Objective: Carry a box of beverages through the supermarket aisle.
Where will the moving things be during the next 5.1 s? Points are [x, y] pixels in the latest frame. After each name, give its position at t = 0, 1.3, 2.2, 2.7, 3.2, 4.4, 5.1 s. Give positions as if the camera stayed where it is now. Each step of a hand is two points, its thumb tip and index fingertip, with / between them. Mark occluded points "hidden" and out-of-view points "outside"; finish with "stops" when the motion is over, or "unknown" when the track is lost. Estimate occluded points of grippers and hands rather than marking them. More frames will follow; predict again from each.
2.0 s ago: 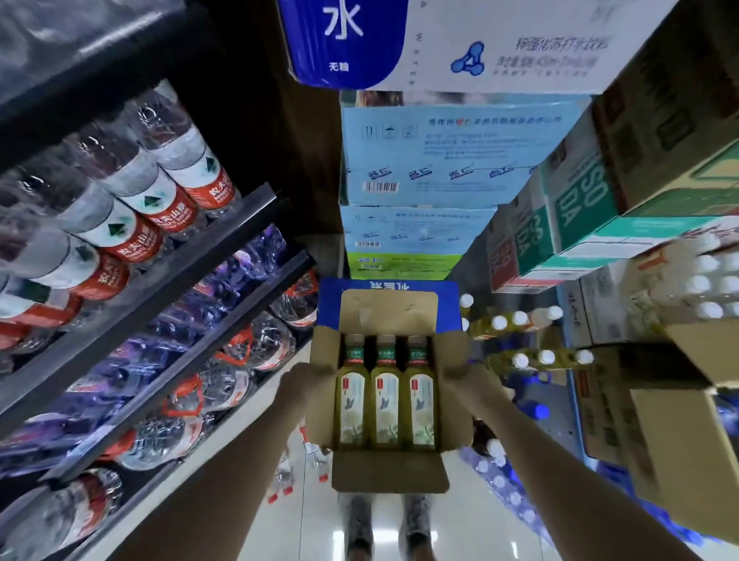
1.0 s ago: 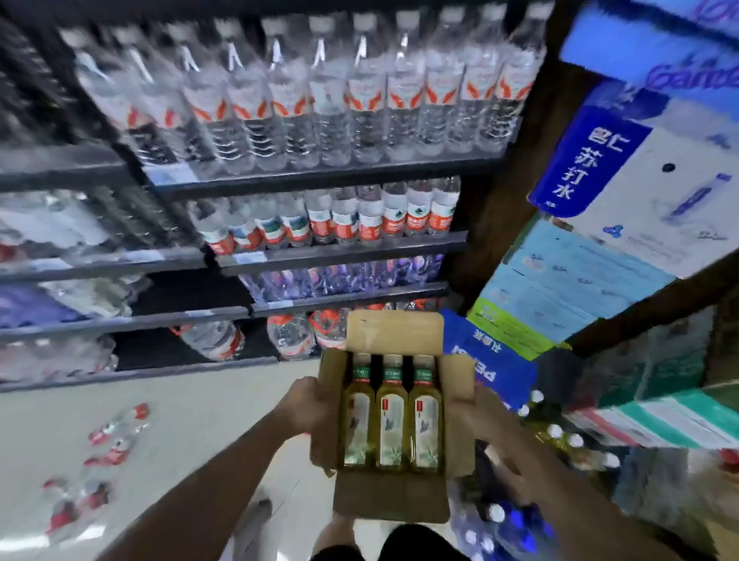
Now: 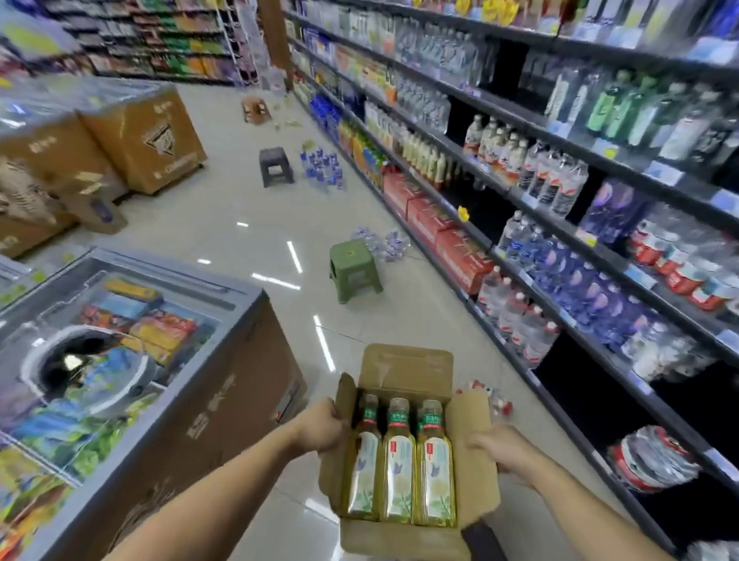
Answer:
open cardboard box: [404, 457] [308, 175] [248, 127] [231, 103] [210, 84] [218, 55] [242, 43]
yellow tea bottle with green neck: [398, 466] [309, 182] [249, 133] [232, 108] [211, 89] [218, 58] [242, 46]
yellow tea bottle with green neck: [434, 468] [323, 176] [260, 131] [242, 105] [220, 87] [224, 59] [247, 47]
yellow tea bottle with green neck: [364, 464] [295, 191] [238, 138] [223, 113] [204, 93] [214, 60] [239, 47]
left hand: [349, 427]/[342, 445] [283, 160]/[283, 168] [230, 116]/[229, 122] [213, 94]/[213, 99] [196, 77]/[196, 82] [211, 45]/[209, 49] [235, 35]/[232, 33]
right hand: [464, 445]/[463, 438] [322, 150]/[321, 153] [257, 106]/[258, 110] [237, 84]/[239, 86] [215, 67]/[217, 69] [224, 46]/[224, 46] [248, 38]/[247, 38]

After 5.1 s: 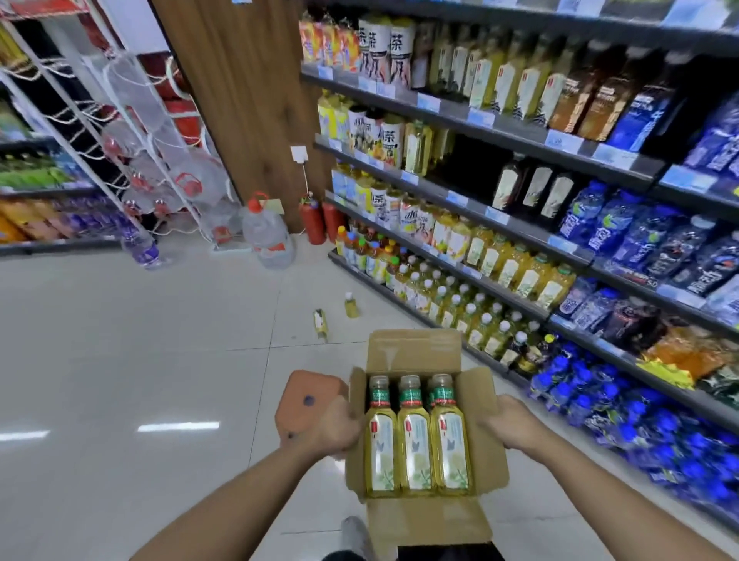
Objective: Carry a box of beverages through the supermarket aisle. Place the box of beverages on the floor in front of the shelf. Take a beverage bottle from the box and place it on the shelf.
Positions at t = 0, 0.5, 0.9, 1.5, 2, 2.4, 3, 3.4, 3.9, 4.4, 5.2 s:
open cardboard box: [420, 440] [415, 297] [428, 263] [411, 267] [391, 299] [387, 320] stops
yellow tea bottle with green neck: [415, 442] [411, 304] [425, 270] [408, 273] [390, 303] [386, 324] stops
yellow tea bottle with green neck: [449, 441] [437, 307] [447, 277] [423, 284] [402, 314] [396, 333] stops
yellow tea bottle with green neck: [381, 442] [385, 304] [403, 267] [395, 266] [378, 297] [375, 318] stops
left hand: [366, 416]/[361, 434] [368, 271]/[367, 274] [394, 236]/[391, 239] [397, 237]/[386, 240] [379, 276]/[370, 279] [377, 298]/[367, 299] [378, 289]/[380, 280] [395, 296]/[399, 296] [396, 301]/[402, 301] [381, 305]/[391, 298] [385, 308]/[394, 299]
right hand: [477, 418]/[480, 427] [461, 286]/[457, 290] [465, 251]/[462, 260] [440, 264]/[434, 275] [418, 300]/[413, 302] [412, 323]/[406, 325] [425, 317]/[433, 317] [409, 300]/[412, 299] [405, 309]/[407, 312] [398, 314]/[403, 314] [396, 305]/[403, 311]

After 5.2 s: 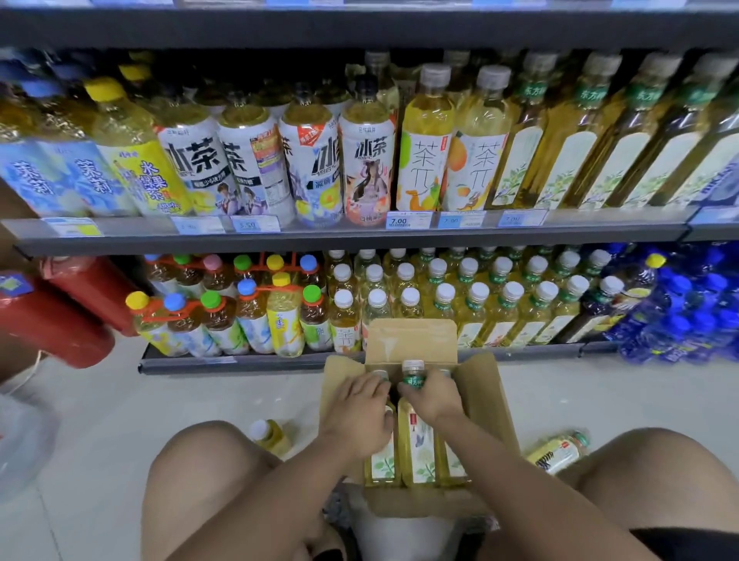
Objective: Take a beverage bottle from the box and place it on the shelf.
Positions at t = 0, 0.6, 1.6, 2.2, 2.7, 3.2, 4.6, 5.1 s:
yellow tea bottle with green neck: [417, 428] [400, 378] [369, 346] outside outside outside outside outside
yellow tea bottle with green neck: [453, 445] [453, 445] [434, 398] outside outside outside outside outside
left hand: [389, 412]/[385, 373] [422, 394]/[388, 355] [391, 362]/[363, 320] outside outside outside outside outside
right hand: [400, 384]/[418, 382] [431, 340]/[432, 348] [421, 368]/[439, 364] outside outside outside outside outside

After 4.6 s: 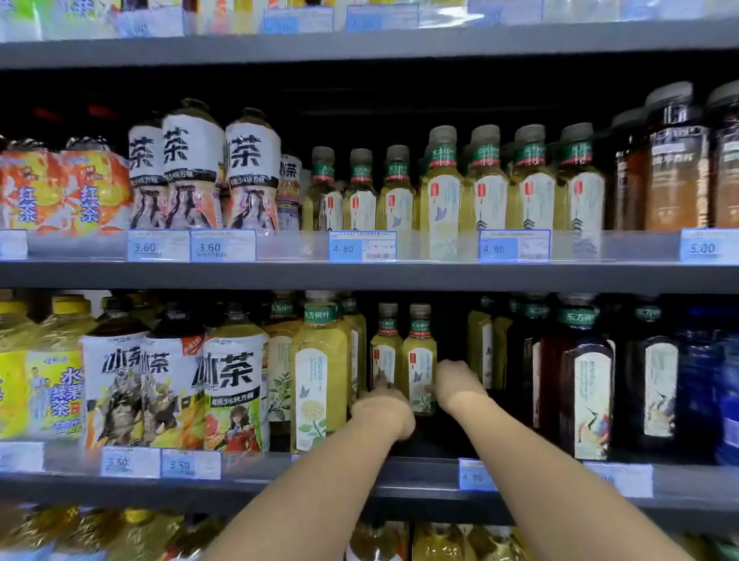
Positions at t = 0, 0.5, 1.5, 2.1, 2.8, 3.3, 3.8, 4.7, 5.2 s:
left hand: [386, 425]/[384, 376] [387, 428]/[387, 381] [388, 409]/[389, 370] [436, 465]/[428, 467] outside outside outside outside outside
right hand: [432, 386]/[435, 384] [441, 416]/[423, 386] [441, 409]/[421, 373] [461, 466]/[462, 457] outside outside outside outside outside

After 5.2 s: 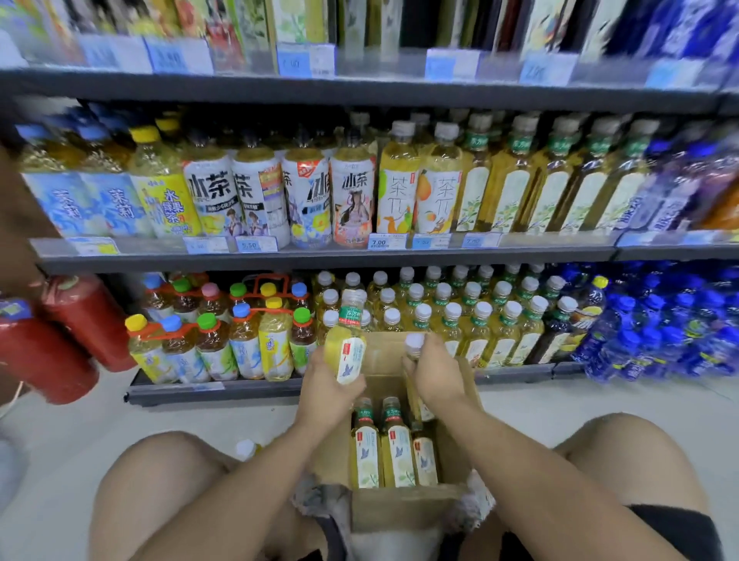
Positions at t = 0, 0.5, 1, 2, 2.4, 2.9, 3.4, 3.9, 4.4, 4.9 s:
yellow tea bottle with green neck: [345, 344] [381, 74] outside [393, 8] outside outside [392, 2] [391, 6] [422, 11] [432, 15]
yellow tea bottle with green neck: [419, 379] [503, 22] outside outside outside outside outside outside outside outside
left hand: [363, 381]/[337, 356] [408, 128]/[369, 67] outside [399, 19]/[375, 13] [397, 18]/[387, 26] [393, 46]/[402, 20] [384, 62]/[401, 16] [386, 64]/[403, 19] [400, 52]/[413, 31] [402, 60]/[417, 40]
right hand: [410, 356]/[424, 344] [463, 4]/[490, 8] outside [428, 24]/[452, 30] [435, 39]/[440, 37] [430, 54]/[425, 33] [413, 61]/[411, 55] [421, 55]/[414, 45] [421, 33]/[418, 37] [440, 25]/[440, 33]

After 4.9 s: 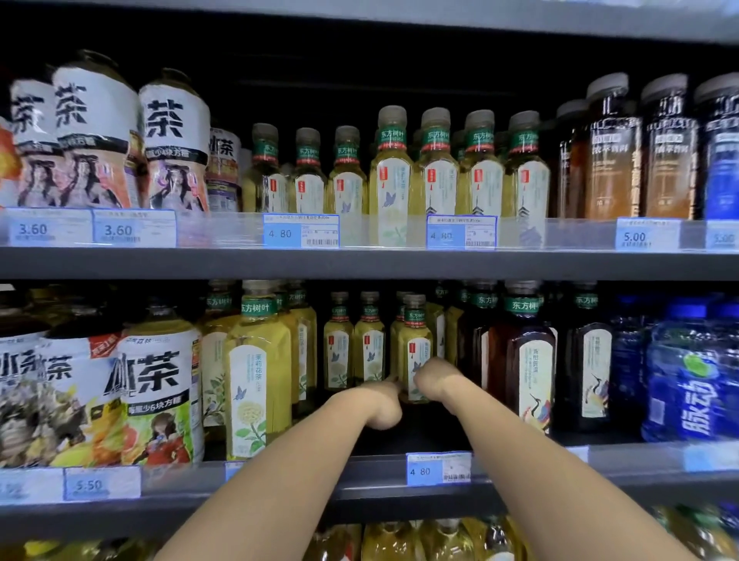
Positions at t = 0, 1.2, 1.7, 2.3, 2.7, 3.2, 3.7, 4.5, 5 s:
yellow tea bottle with green neck: [413, 352] hidden hidden hidden hidden [411, 334] [411, 334] hidden hidden
yellow tea bottle with green neck: hidden outside outside outside outside outside [311, 519] [340, 381] [342, 378]
yellow tea bottle with green neck: hidden outside outside outside outside outside outside [399, 383] [397, 383]
left hand: [384, 411]/[399, 379] outside outside outside outside outside [371, 518]/[286, 416] [362, 383]/[316, 353] [351, 409]/[330, 361]
right hand: [422, 373]/[423, 372] outside outside outside outside outside [468, 471]/[428, 429] [384, 360]/[377, 334] [411, 408]/[410, 405]

